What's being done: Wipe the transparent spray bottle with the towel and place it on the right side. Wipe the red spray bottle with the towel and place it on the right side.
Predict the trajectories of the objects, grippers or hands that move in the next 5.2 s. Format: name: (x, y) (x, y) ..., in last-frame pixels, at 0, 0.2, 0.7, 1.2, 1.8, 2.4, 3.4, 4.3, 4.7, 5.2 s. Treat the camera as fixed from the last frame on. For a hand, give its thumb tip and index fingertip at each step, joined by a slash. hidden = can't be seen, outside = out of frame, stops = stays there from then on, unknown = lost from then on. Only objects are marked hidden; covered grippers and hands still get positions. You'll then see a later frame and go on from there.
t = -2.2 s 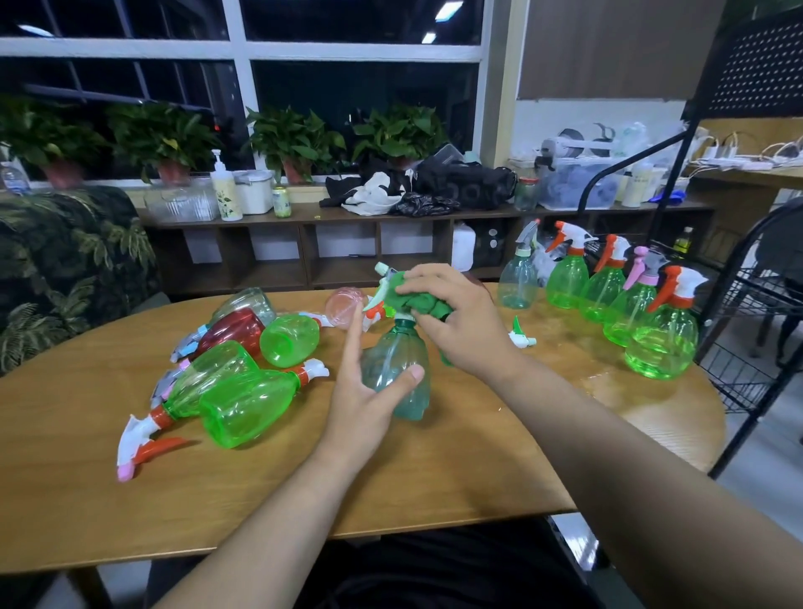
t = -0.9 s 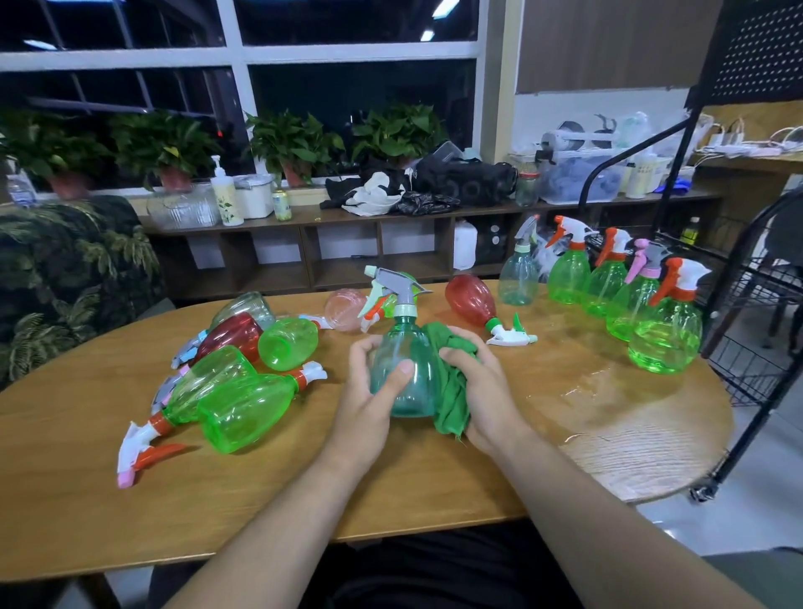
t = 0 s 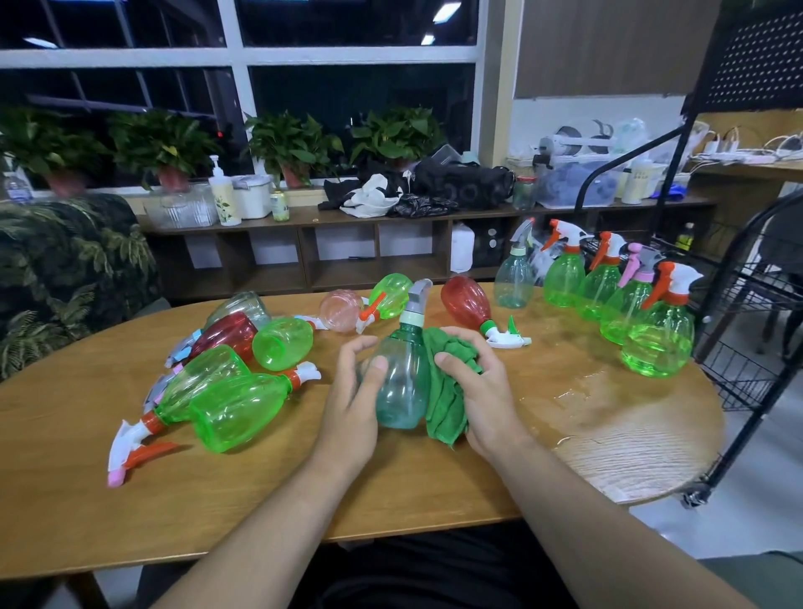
transparent teal spray bottle: (403, 370) (402, 371) (390, 368) (395, 372) (382, 361) (379, 360) (501, 293) (541, 282) (541, 291) (541, 291)
green towel: (447, 383) (450, 383) (443, 366) (414, 314) (425, 322) (427, 325) (549, 348) (578, 326) (557, 332) (525, 345)
left hand: (387, 362)/(383, 344) (427, 385)/(395, 350) (411, 376)/(381, 318) (410, 377)/(388, 324) (391, 365)/(371, 319) (386, 364)/(366, 318) (520, 306)/(496, 269) (553, 294)/(521, 265) (468, 288)/(497, 273) (449, 332)/(463, 296)
right hand: (437, 358)/(440, 336) (437, 358)/(442, 335) (436, 353)/(443, 325) (427, 326)/(401, 292) (423, 322)/(406, 294) (424, 319)/(412, 288) (548, 325)/(554, 288) (588, 297)/(582, 298) (570, 302)/(559, 307) (533, 314)/(524, 316)

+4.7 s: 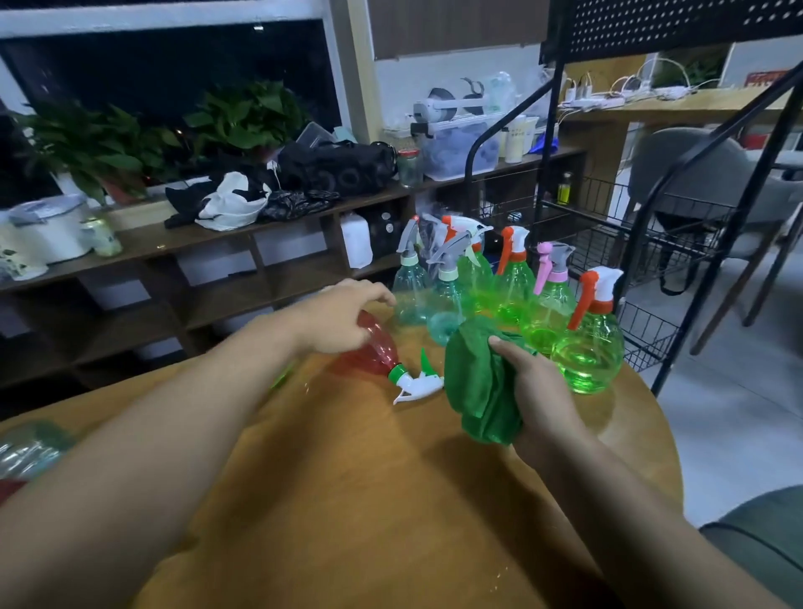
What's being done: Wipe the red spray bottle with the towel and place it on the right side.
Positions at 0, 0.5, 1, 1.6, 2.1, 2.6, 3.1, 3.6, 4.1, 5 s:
green towel: (482, 380) (447, 416) (332, 507) (324, 560) (306, 579) (293, 588) outside (265, 586) (306, 574) (285, 595)
red spray bottle with white and green trigger: (374, 350) (368, 371) (231, 501) outside outside outside outside outside outside outside
left hand: (361, 335)/(394, 304) (349, 403)/(357, 346) (287, 529)/(223, 457) outside/(189, 555) outside/(222, 549) outside/(203, 542) outside/(107, 544) outside/(181, 540) outside/(236, 549) outside/(204, 541)
right hand: (489, 339)/(476, 344) (448, 374)/(438, 373) (338, 457)/(336, 441) (309, 510)/(298, 495) (293, 543)/(268, 520) (286, 563)/(244, 555) outside (289, 592)/(224, 585) (309, 551)/(258, 536) (298, 578)/(240, 565)

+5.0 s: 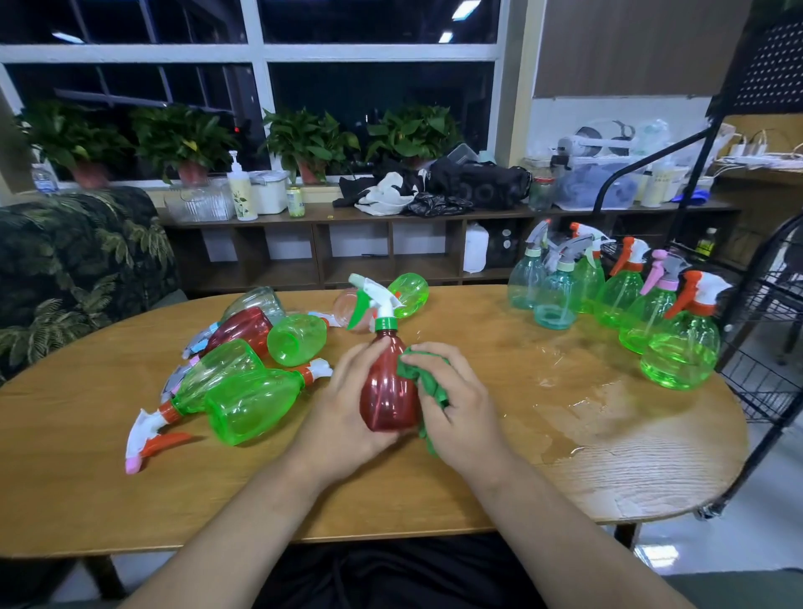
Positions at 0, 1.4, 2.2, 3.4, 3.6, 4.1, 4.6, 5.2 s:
green towel: (424, 385) (412, 404) (453, 386) (439, 394) (449, 395) (446, 395) (417, 399) (443, 390)
red spray bottle with white and green trigger: (389, 382) (358, 364) (407, 399) (396, 391) (408, 396) (406, 396) (362, 367) (402, 398)
left hand: (415, 427)/(389, 341) (401, 397)/(349, 331) (424, 460)/(401, 356) (427, 445)/(393, 345) (430, 457)/(402, 351) (432, 452)/(399, 346) (409, 400)/(353, 331) (431, 453)/(400, 348)
right hand: (431, 383)/(407, 356) (415, 396)/(394, 377) (438, 364)/(440, 340) (436, 380)/(419, 352) (443, 370)/(427, 346) (442, 377)/(424, 345) (422, 391)/(401, 368) (441, 379)/(417, 348)

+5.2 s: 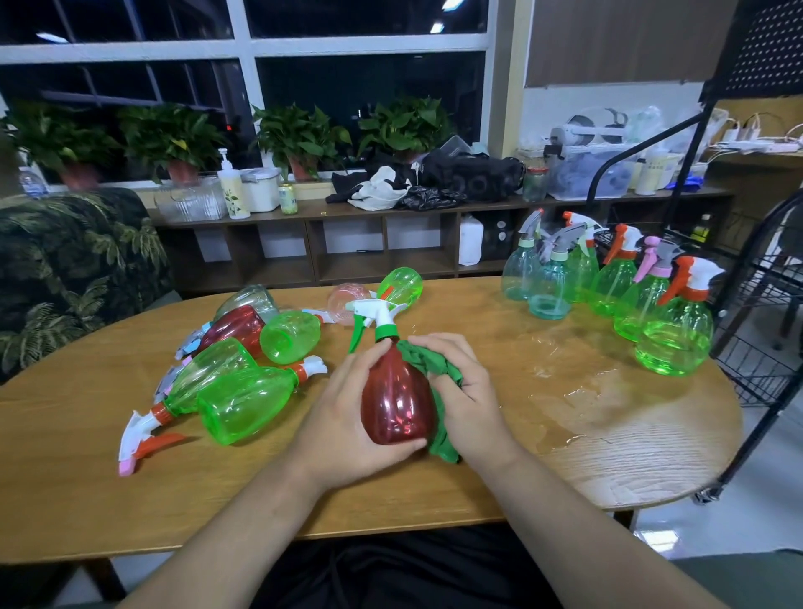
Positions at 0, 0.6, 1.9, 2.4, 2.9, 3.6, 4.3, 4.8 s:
green towel: (437, 383) (441, 381) (438, 379) (440, 382) (414, 376) (419, 371) (447, 390) (420, 377)
red spray bottle with white and green trigger: (395, 392) (402, 395) (395, 389) (401, 390) (377, 374) (390, 382) (405, 388) (381, 375)
left hand: (426, 447)/(392, 342) (428, 455)/(397, 345) (423, 446)/(387, 340) (428, 449)/(392, 340) (421, 422)/(365, 333) (421, 429)/(383, 338) (427, 449)/(395, 345) (421, 422)/(375, 331)
right hand: (434, 373)/(409, 342) (433, 368)/(416, 338) (434, 370)/(422, 343) (446, 342)/(417, 334) (417, 369)/(401, 347) (426, 366)/(405, 348) (444, 354)/(423, 340) (418, 369)/(398, 353)

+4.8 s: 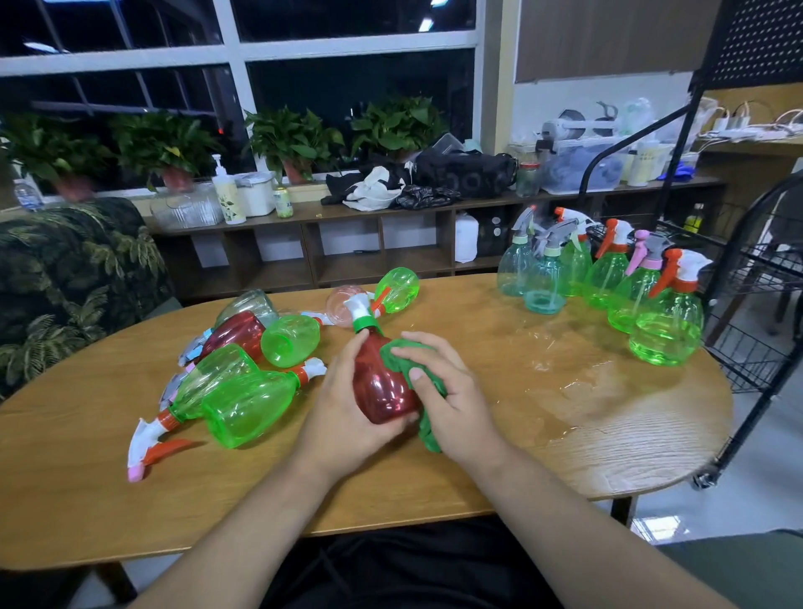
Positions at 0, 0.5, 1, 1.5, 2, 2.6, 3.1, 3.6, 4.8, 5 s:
green towel: (418, 375) (391, 375) (434, 388) (438, 390) (385, 380) (435, 371) (436, 375) (396, 386) (425, 394) (418, 402)
red spray bottle with white and green trigger: (380, 374) (355, 361) (402, 395) (401, 389) (345, 358) (401, 386) (399, 386) (342, 356) (381, 377) (356, 361)
left hand: (421, 419)/(373, 332) (397, 395)/(342, 328) (431, 443)/(397, 349) (431, 442)/(394, 340) (386, 393)/(330, 325) (436, 443)/(394, 337) (431, 436)/(393, 337) (390, 390)/(327, 322) (419, 421)/(377, 331) (400, 392)/(349, 323)
right hand: (416, 368)/(397, 353) (398, 386)/(373, 374) (428, 356)/(407, 342) (430, 356)/(411, 342) (392, 388)/(374, 363) (431, 342)/(416, 322) (423, 350)/(411, 331) (401, 375)/(383, 364) (420, 360)/(406, 345) (413, 367)/(398, 350)

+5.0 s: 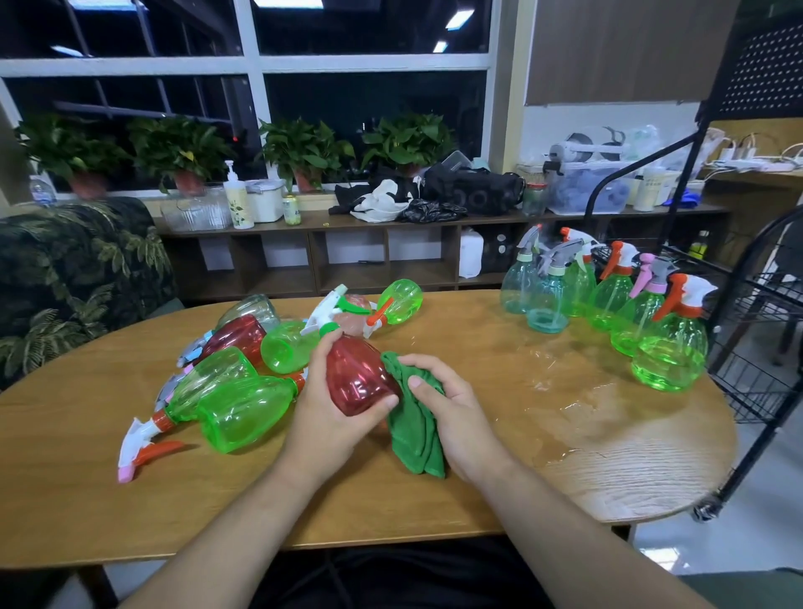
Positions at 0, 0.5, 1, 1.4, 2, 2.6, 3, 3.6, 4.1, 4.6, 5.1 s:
green towel: (415, 416) (426, 401) (410, 398) (410, 404) (416, 408) (372, 318) (406, 330) (414, 385) (411, 413) (416, 406) (435, 386)
red spray bottle with white and green trigger: (355, 370) (376, 370) (345, 351) (346, 343) (365, 379) (364, 388) (366, 385) (352, 379) (365, 375) (360, 373) (373, 375)
left hand: (398, 405)/(350, 332) (383, 353)/(359, 334) (382, 352)/(331, 329) (381, 347)/(333, 317) (390, 380)/(353, 319) (386, 389)/(361, 333) (379, 382)/(357, 325) (363, 375)/(342, 319) (373, 372)/(351, 333) (345, 372)/(348, 339) (377, 380)/(361, 346)
right hand: (412, 380)/(398, 362) (429, 368)/(418, 341) (425, 372)/(416, 345) (423, 371)/(414, 347) (403, 384)/(401, 356) (384, 341)/(362, 326) (404, 332)/(390, 313) (408, 351)/(395, 334) (409, 372)/(408, 354) (406, 379)/(418, 349) (422, 369)/(441, 335)

